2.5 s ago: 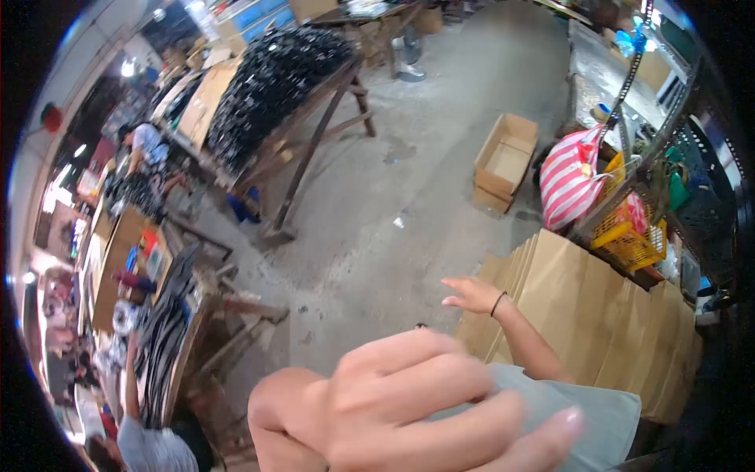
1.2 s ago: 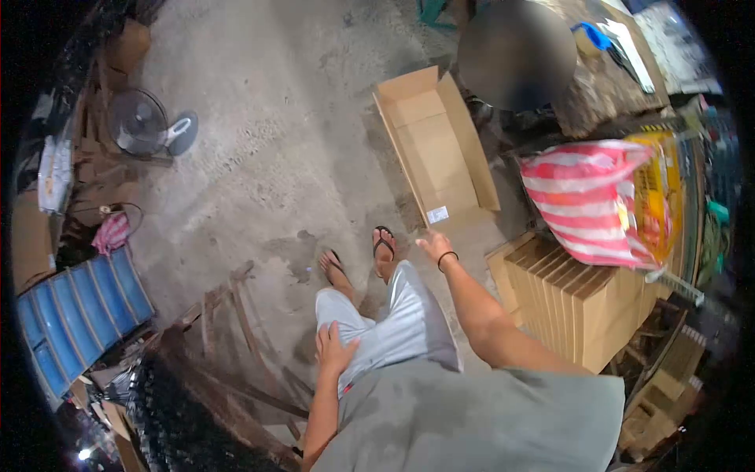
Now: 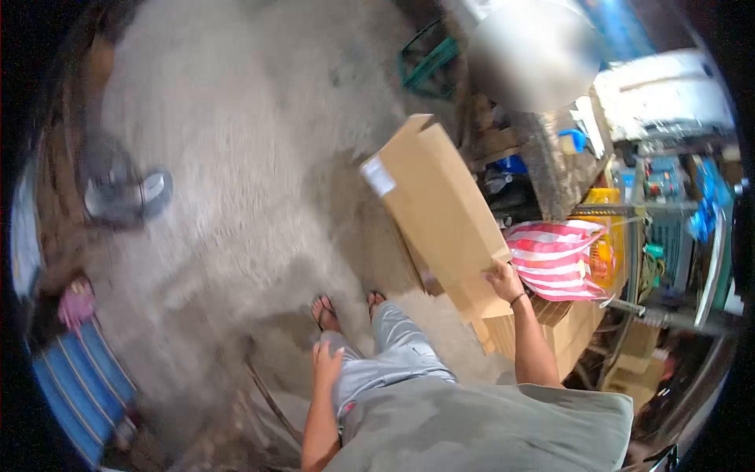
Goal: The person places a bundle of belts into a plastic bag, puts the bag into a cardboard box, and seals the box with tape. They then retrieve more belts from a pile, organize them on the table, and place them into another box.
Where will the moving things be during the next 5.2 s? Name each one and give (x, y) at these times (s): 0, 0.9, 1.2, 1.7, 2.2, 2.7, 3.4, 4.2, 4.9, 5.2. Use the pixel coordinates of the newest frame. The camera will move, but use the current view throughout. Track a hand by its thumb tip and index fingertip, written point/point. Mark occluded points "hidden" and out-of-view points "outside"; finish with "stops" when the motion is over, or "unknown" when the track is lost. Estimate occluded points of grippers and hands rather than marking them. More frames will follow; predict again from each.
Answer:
long open cardboard box: (439, 215) (500, 14) (496, 8) (490, 18) (473, 31) (506, 12) (503, 26) (535, 23) (531, 11) (531, 11)
small white paper label: hidden (560, 68) (548, 69) (530, 72) (516, 75) (520, 69) (561, 123) (558, 106) stops
left hand: (341, 351)/(326, 340) outside outside outside outside outside outside outside (290, 26)/(271, 35) outside
right hand: (488, 272)/(485, 261) (540, 53)/(536, 52) (537, 24)/(536, 23) (524, 45)/(535, 49) (543, 102)/(547, 110) (521, 62)/(527, 61) (563, 113)/(564, 123) (566, 105)/(567, 110) (501, 38)/(515, 41) outside

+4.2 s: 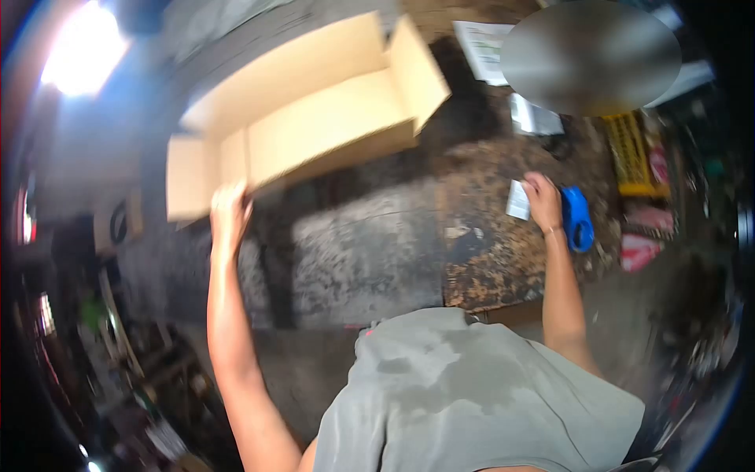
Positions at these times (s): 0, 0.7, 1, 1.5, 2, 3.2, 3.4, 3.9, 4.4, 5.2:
long open cardboard box: (309, 118) (264, 116) stops
left hand: (250, 198)/(246, 185) (370, 412)/(371, 415) (326, 399)/(333, 395) (333, 429)/(342, 429) (247, 429)/(254, 426) outside outside outside outside outside
right hand: (523, 185)/(527, 178) (388, 250)/(386, 216) (271, 295)/(260, 272) (221, 265)/(225, 252) (204, 370)/(197, 364) (222, 442)/(223, 440) (225, 470)/(226, 470) outside outside outside

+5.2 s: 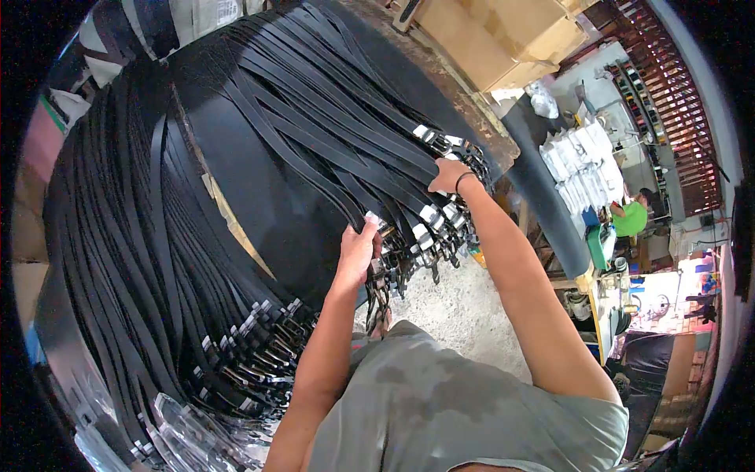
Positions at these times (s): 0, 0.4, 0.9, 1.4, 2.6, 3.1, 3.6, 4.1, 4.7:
bundle of black belts: (295, 159) (290, 156) (287, 158) (292, 165) (570, 349) outside outside outside outside
left hand: (374, 216)/(372, 229) (377, 215)/(374, 226) (375, 214)/(373, 221) (376, 218)/(374, 229) (491, 302)/(528, 280) outside outside outside outside
right hand: (430, 188)/(438, 169) (425, 186)/(433, 160) (430, 185)/(439, 166) (407, 220)/(423, 194) (570, 385)/(590, 360) outside outside outside outside

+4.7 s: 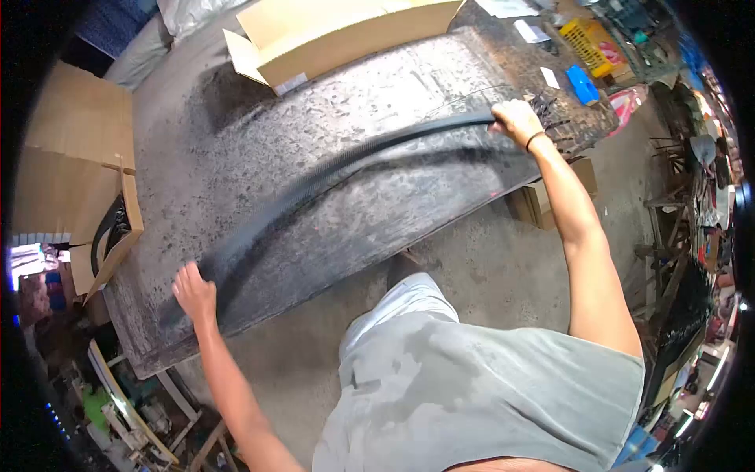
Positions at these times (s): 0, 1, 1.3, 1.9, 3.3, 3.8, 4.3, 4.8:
bundle of black belts: (336, 169) (262, 200) hidden hidden hidden hidden hidden hidden
left hand: (198, 281)/(192, 266) (325, 380)/(319, 382) (394, 460)/(397, 458) outside outside outside stops
right hand: (493, 127)/(498, 116) (360, 366)/(345, 366) (329, 344)/(321, 337) (294, 447)/(290, 441) outside outside stops

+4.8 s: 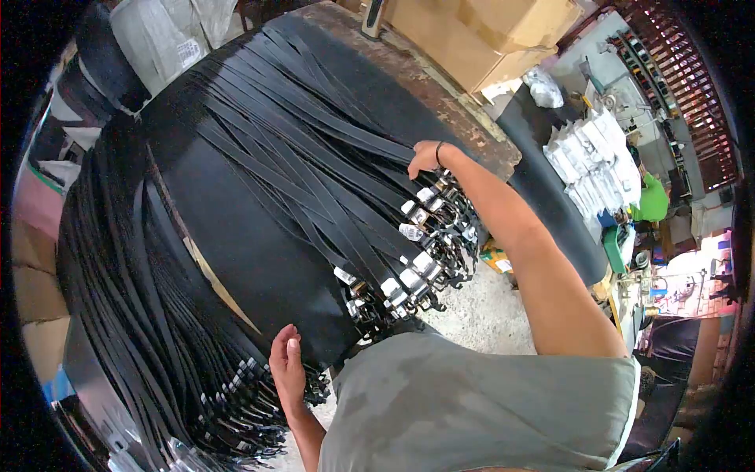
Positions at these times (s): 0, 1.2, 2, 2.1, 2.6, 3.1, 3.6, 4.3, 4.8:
bundle of black belts: (336, 124) (347, 119) (352, 125) (352, 123) (355, 121) (358, 122) (358, 120) (339, 107) (333, 109)
left hand: (292, 338)/(291, 328) (290, 339)/(295, 331) (294, 341)/(298, 334) (295, 344)/(299, 336) (301, 351)/(304, 344) (304, 348)/(305, 341) (299, 344)/(302, 338) (291, 358)/(297, 348) (269, 398)/(276, 381)
right hand: (412, 175)/(424, 167) (442, 154)/(440, 143) (436, 170)/(436, 163) (435, 161)/(434, 159) (440, 172)/(436, 158) (438, 172)/(435, 164) (429, 168)/(438, 165) (446, 126)/(444, 105) (438, 140)/(438, 120)

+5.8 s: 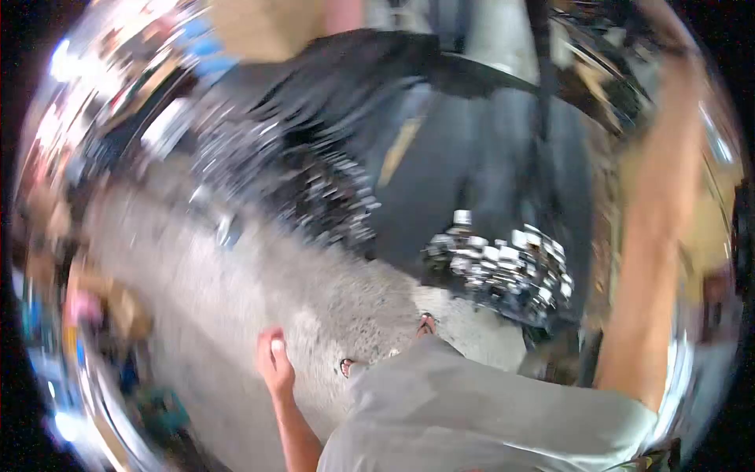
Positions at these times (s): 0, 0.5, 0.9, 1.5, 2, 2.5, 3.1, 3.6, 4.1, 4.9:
bundle of black belts: hidden (134, 452) (134, 452) (134, 452) (134, 452) (134, 452) (138, 441) (154, 451) stops
bundle of black belts: (543, 71) (142, 454) (146, 465) (128, 460) (125, 449) (131, 445) (129, 441) (134, 446) (128, 441) (110, 424)
left hand: (277, 341)/(280, 333) (154, 444)/(115, 444) (165, 465)/(153, 468) outside outside (156, 461)/outside (155, 467)/outside outside (113, 414)/(108, 423) (102, 389)/(100, 400)
right hand: outside (145, 457)/(129, 454) (118, 446)/(114, 447) (89, 431)/(89, 429) (95, 395)/(91, 392) (111, 400)/(107, 399) (110, 400)/(106, 403) (114, 411)/(113, 416) (108, 390)/(101, 393) (101, 383)/(98, 387)

